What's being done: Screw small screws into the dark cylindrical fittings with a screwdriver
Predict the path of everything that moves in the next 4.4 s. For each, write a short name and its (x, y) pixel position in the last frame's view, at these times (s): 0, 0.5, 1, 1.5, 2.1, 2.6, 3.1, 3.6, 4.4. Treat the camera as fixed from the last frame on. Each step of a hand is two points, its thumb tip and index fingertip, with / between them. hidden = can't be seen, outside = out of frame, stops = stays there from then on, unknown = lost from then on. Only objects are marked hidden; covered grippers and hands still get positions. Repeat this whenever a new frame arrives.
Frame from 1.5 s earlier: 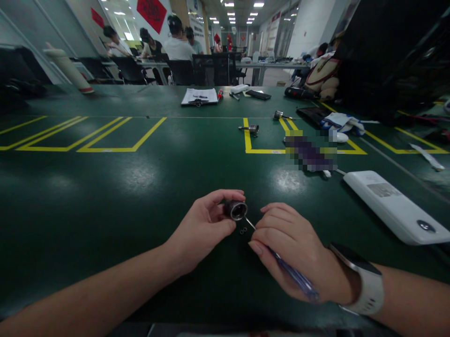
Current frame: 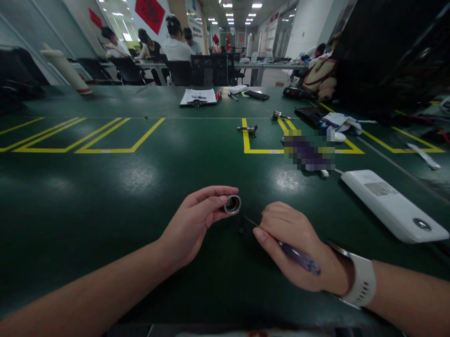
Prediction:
dark cylindrical metal fitting: (232, 204) (236, 209) (233, 213) (238, 211) (235, 209) (231, 204) (231, 205) (235, 211) (226, 197)
purple-handled screwdriver: (283, 246) (282, 258) (281, 269) (279, 261) (290, 262) (283, 229) (287, 260) (278, 266) (284, 244)
small metal ring washer: (240, 230) (240, 230) (240, 230) (240, 230) (240, 230) (242, 230) (241, 214) hidden hidden
left hand: (232, 197)/(238, 191) (240, 215)/(242, 196) (240, 213)/(239, 205) (242, 220)/(246, 204) (238, 216)/(240, 200) (235, 209)/(236, 193) (235, 211)/(237, 193) (237, 220)/(243, 203) (235, 213)/(237, 186)
right hand: (261, 234)/(269, 254) (257, 245)/(253, 251) (255, 252)/(252, 260) (255, 247)/(254, 254) (262, 247)/(261, 259) (255, 221)/(268, 249) (260, 247)/(261, 258) (253, 253)/(251, 260) (262, 244)/(256, 250)

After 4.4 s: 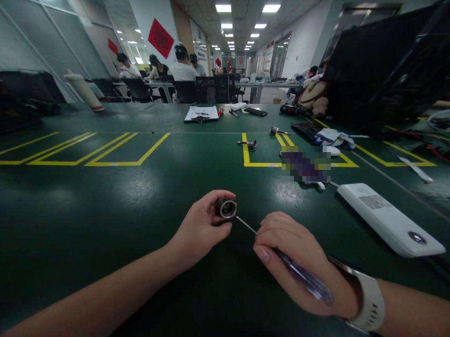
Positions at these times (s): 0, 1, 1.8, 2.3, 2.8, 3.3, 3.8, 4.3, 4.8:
dark cylindrical metal fitting: (227, 209) (211, 177) (215, 187) stops
purple-handled screwdriver: (281, 255) (240, 190) (231, 187) (229, 186) (230, 185) (231, 186) (233, 188) (236, 191) (233, 186)
left hand: (236, 225)/(237, 199) (223, 181)/(216, 178) (223, 186)/(218, 190) (221, 182)/(217, 187) (223, 184)/(217, 187) stops
right hand: (260, 254)/(255, 260) (233, 190)/(230, 195) (238, 183)/(234, 191) (234, 188)/(230, 194) (240, 183)/(235, 187) (241, 182)/(238, 187) (242, 182)/(239, 188) (245, 186)/(244, 192) (241, 183)/(239, 190)

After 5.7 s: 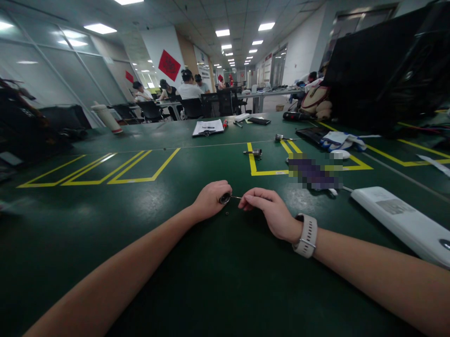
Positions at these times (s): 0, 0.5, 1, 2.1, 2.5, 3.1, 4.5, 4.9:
right hand: (246, 197)/(241, 204) (247, 196)/(242, 204) (250, 193)/(246, 200) (252, 197)/(250, 206) (251, 198)/(249, 207) (243, 201)/(237, 207) (251, 193)/(248, 201) (250, 195)/(247, 202)

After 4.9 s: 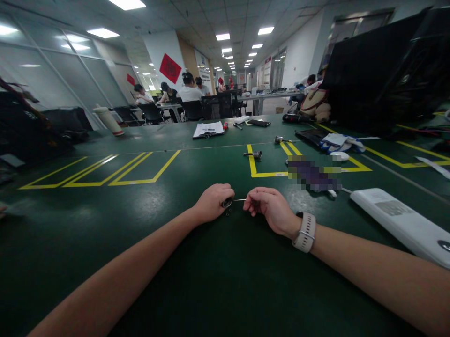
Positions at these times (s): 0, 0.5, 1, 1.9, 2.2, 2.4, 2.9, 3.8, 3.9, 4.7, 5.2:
dark cylindrical metal fitting: (227, 202) (227, 201) (227, 199) (196, 189) (215, 198) (224, 212) (232, 218) (236, 226) (238, 228) (235, 234) (236, 223)
purple-handled screwdriver: (243, 199) (245, 201) (246, 205) (244, 261) (268, 219) (275, 222) (274, 230) (283, 279) (280, 279) (272, 289) (277, 229)
left hand: (228, 199)/(229, 203) (228, 200)/(230, 203) (230, 198)/(229, 201) (213, 185)/(210, 183) (212, 201)/(218, 188) (220, 215)/(228, 200) (229, 225)/(234, 205) (238, 232)/(240, 213) (239, 237)/(243, 216) (242, 231)/(243, 226) (241, 231)/(238, 211)
right hand: (250, 196)/(248, 203) (253, 196)/(252, 203) (251, 199)/(252, 208) (246, 271)/(233, 285) (262, 225)/(251, 222) (271, 211)/(269, 232) (263, 228)/(268, 248) (269, 283)/(261, 275) (265, 283)/(258, 273) (255, 284)/(253, 280) (272, 218)/(272, 235)

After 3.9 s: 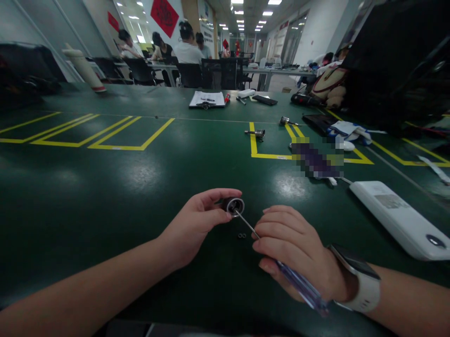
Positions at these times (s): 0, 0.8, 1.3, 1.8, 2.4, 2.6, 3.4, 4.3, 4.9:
dark cylindrical metal fitting: (234, 207) (231, 212) (233, 201) (235, 198) (235, 203) (234, 201) (233, 199) (233, 211) (229, 195)
purple-handled screwdriver: (278, 262) (267, 270) (278, 211) (277, 217) (283, 251) (281, 220) (276, 239) (271, 261) (274, 212)
small metal ring washer: (244, 236) (244, 236) (244, 236) (247, 235) (240, 218) (241, 218) (246, 211) hidden hidden
left hand: (236, 215)/(241, 195) (239, 210)/(240, 205) (238, 210)/(236, 189) (239, 201)/(236, 188) (240, 206)/(240, 191) (238, 204)/(237, 189) (237, 203)/(237, 186) (239, 213)/(244, 201) (236, 207)/(232, 185)
right hand: (262, 265)/(254, 254) (250, 264)/(247, 260) (275, 200)/(272, 217) (266, 212)/(267, 233) (267, 250)/(262, 253) (269, 218)/(266, 232) (261, 238)/(259, 241) (253, 250)/(249, 251) (270, 205)/(269, 223)

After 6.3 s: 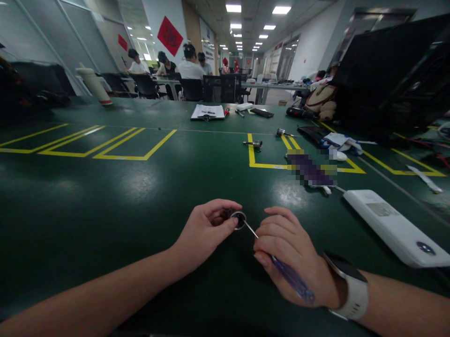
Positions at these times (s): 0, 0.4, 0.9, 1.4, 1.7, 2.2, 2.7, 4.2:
dark cylindrical metal fitting: (237, 220) (235, 221) (235, 222) (219, 193) (212, 169) (215, 171) (216, 177) (214, 176)
purple-handled screwdriver: (274, 259) (272, 264) (270, 266) (264, 248) (257, 213) (245, 178) (244, 186) (234, 182)
left hand: (242, 221)/(244, 209) (240, 221)/(244, 209) (238, 221)/(243, 210) (229, 208)/(227, 183) (222, 177)/(218, 162) (230, 176)/(220, 171) (227, 179)/(220, 180) (227, 180)/(219, 181)
right hand: (259, 253)/(254, 255) (256, 257)/(253, 260) (253, 257)/(251, 260) (256, 255)/(246, 249) (246, 217)/(242, 218) (244, 168)/(235, 179) (234, 183)/(232, 188) (239, 180)/(235, 185)

